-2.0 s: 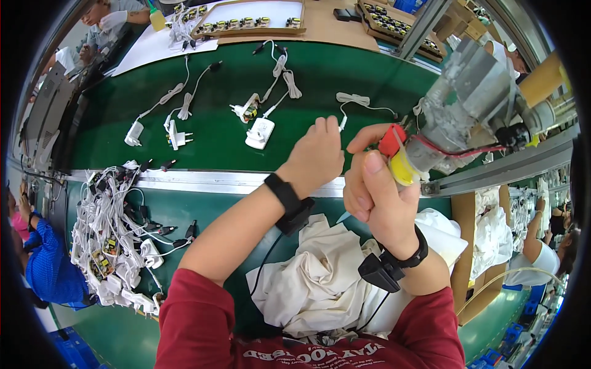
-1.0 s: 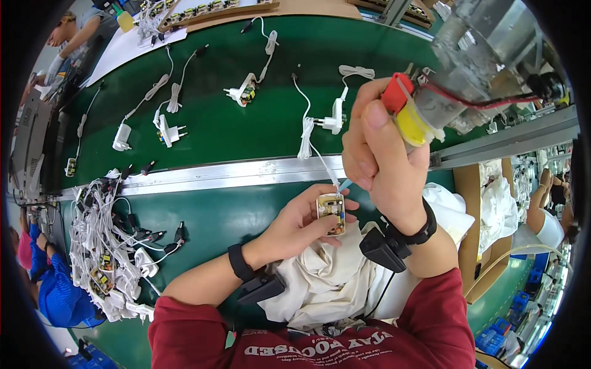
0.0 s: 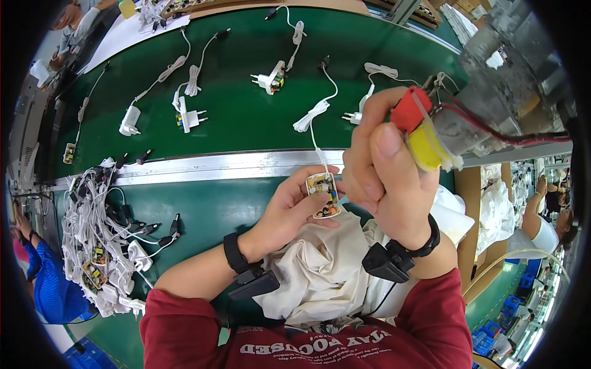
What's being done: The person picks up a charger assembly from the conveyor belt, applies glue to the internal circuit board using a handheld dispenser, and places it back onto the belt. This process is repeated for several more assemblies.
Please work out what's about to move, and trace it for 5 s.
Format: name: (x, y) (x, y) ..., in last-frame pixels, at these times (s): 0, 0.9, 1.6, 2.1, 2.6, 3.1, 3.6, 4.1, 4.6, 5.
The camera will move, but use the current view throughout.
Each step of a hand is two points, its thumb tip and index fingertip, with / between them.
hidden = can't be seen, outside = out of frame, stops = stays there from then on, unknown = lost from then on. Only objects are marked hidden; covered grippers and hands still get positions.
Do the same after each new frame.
glue dispenser with red switch and yellow tape: (451, 131) (440, 147) (432, 130) (430, 130) (441, 127) (448, 127) (449, 102) (438, 107) (436, 118) (423, 124)
white charger assembly with cable: (323, 196) (325, 197) (314, 196) (370, 62) hidden hidden hidden hidden hidden hidden
white charger assembly with cable: (272, 79) (272, 79) (272, 79) (272, 79) (244, 76) (233, 76) (344, 197) (336, 190) (321, 179) (308, 180)
left hand: (325, 195)/(335, 170) (321, 188)/(338, 171) (312, 187)/(330, 170) (374, 114)/(381, 75) (344, 93)/(337, 73) (247, 85)/(241, 75) (341, 201)/(349, 177) (338, 203)/(347, 175) (325, 184)/(333, 162) (315, 183)/(329, 161)
right hand: (390, 124)/(370, 122) (373, 147)/(357, 143) (353, 129)/(335, 122) (339, 131)/(319, 120) (353, 129)/(333, 118) (380, 124)/(357, 117) (383, 99)/(381, 99) (383, 99)/(376, 103) (380, 110)/(364, 110) (362, 117)/(357, 124)

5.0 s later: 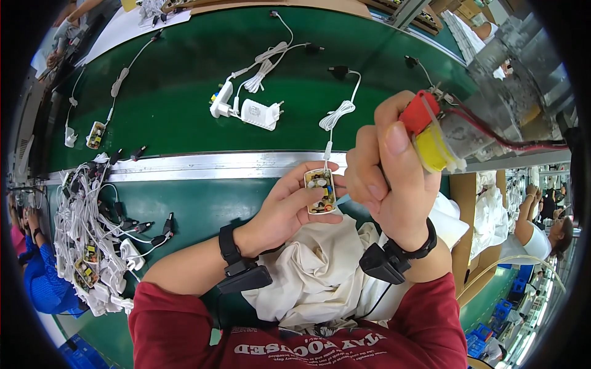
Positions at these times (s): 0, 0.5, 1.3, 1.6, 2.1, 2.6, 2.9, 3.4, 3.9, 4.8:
glue dispenser with red switch and yellow tape: (456, 137) (456, 153) (455, 144) (465, 164) hidden hidden hidden (437, 100) (412, 109) (333, 132)
white charger assembly with cable: (319, 192) (326, 198) (312, 203) (322, 123) (333, 122) (333, 122) (333, 122) hidden hidden hidden
white charger assembly with cable: (260, 114) (260, 114) (260, 114) (260, 114) (233, 109) (219, 107) (214, 107) (282, 215) (265, 223) (233, 201)
white charger assembly with cable: (222, 100) (222, 100) (222, 100) (222, 100) (252, 100) (218, 67) (215, 71) stops
left hand: (320, 190)/(335, 167) (321, 187)/(342, 169) (315, 188)/(338, 170) (368, 141)/(375, 107) (305, 123)/(302, 115) (228, 102)/(209, 83) (221, 121)/(207, 97) (302, 206)/(319, 191) (295, 224)/(313, 195) (264, 198)/(284, 174)
right hand: (393, 124)/(380, 131) (371, 149)/(369, 141) (370, 143)/(357, 127) (390, 218)/(366, 148) outside/(480, 251) (515, 293)/(469, 259) (538, 291)/(461, 256) (351, 117)/(333, 115) (315, 97)/(312, 113) (247, 129)/(261, 132)

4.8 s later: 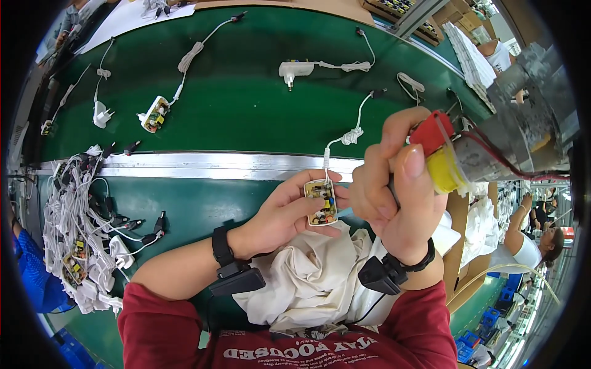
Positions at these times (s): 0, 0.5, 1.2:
glue dispenser with red switch and yellow tape: (471, 159) (475, 164) (462, 177)
white charger assembly with cable: (320, 203) (307, 206) hidden
right hand: (413, 143)/(388, 142) (422, 138)/(380, 136) (367, 173)/(352, 151)

